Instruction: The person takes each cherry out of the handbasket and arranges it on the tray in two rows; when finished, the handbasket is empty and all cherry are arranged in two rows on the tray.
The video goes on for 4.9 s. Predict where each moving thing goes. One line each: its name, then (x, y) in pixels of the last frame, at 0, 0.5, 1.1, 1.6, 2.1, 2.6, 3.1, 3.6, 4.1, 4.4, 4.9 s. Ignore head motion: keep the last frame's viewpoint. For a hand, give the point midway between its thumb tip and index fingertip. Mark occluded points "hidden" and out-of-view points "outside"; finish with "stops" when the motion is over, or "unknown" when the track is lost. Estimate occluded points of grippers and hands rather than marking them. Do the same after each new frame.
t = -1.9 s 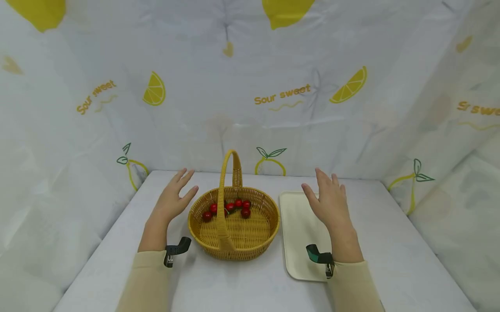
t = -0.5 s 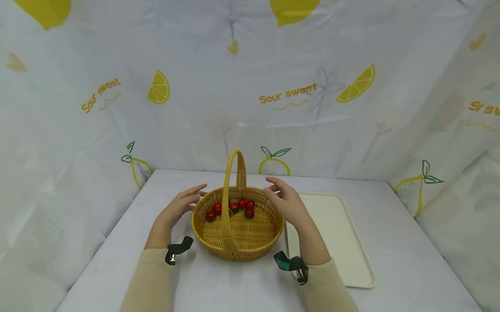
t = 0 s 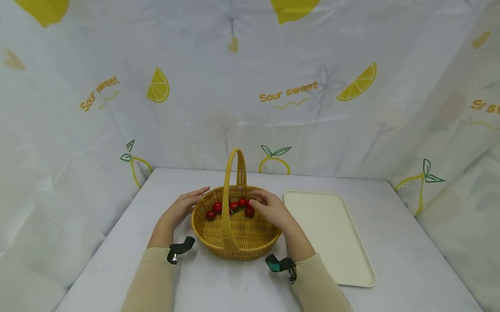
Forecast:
dark red cherry: (249, 212) (249, 212) (249, 215) (246, 213) (252, 197) (271, 183) (285, 182) (288, 192) stops
right hand: (256, 198) (254, 206) (255, 217) (252, 214) (257, 199) (276, 185) (292, 183) (296, 193) (296, 196) (296, 195) (302, 185)

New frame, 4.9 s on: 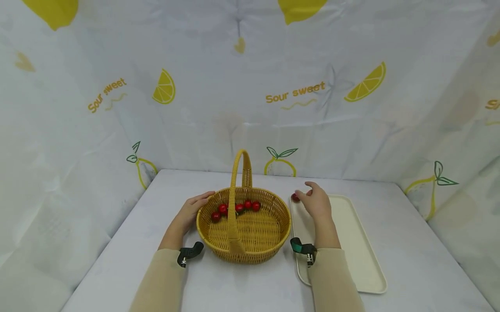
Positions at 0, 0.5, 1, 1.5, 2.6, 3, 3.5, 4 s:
red cherry: (255, 206) (255, 206) (255, 206) (255, 206) (252, 214) (252, 215) (252, 204) (266, 193)
right hand: (308, 188) (295, 180) (273, 186) (265, 194) (257, 217) (256, 218) (257, 207) (270, 197)

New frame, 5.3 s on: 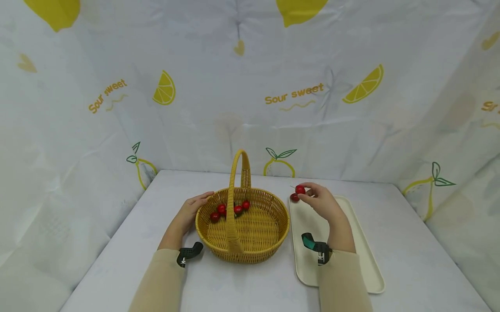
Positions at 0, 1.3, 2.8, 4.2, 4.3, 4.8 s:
red cherry: (300, 190) (295, 205) hidden (293, 204) stops
right hand: (305, 191) (305, 209) (269, 190) (250, 209) stops

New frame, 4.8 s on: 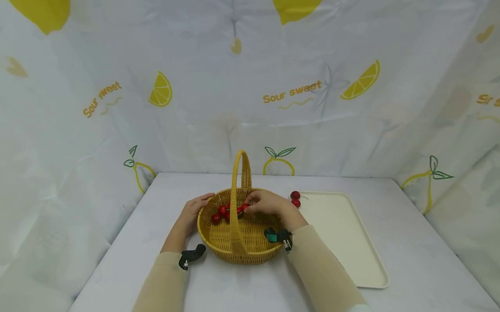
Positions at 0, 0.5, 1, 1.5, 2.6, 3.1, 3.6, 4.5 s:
red cherry: (245, 208) (244, 198) (263, 197) (288, 198) (299, 206) (298, 211) stops
right hand: (251, 209) (249, 201) (269, 200) (294, 201) (306, 208) (305, 214) (309, 205) (287, 189)

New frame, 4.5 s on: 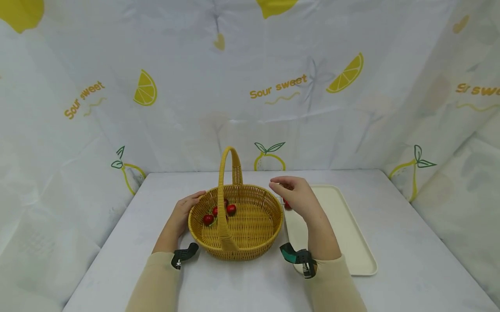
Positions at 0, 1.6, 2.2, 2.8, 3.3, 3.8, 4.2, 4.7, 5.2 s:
dark red cherry: hidden hidden hidden (238, 206) (269, 194) (286, 190) (295, 200) (291, 215) (290, 212)
right hand: (276, 184) (228, 225) (232, 224) (242, 209) (274, 196) (293, 192) (301, 202) (298, 216) (300, 214)

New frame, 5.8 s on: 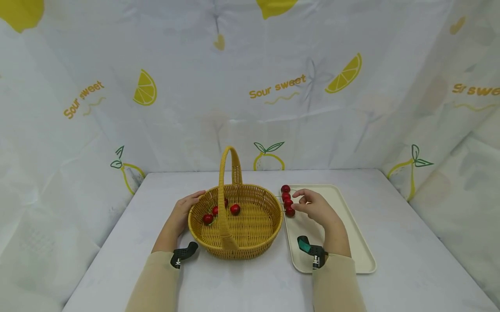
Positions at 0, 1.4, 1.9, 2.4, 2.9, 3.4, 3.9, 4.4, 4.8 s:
red cherry: (235, 209) (235, 209) (235, 209) (233, 216) (232, 219) (219, 219) (226, 220) (233, 221) (252, 209)
right hand: (299, 203) (248, 202) (241, 207) (240, 216) (237, 222) (232, 221) (230, 229) (236, 226) (254, 214)

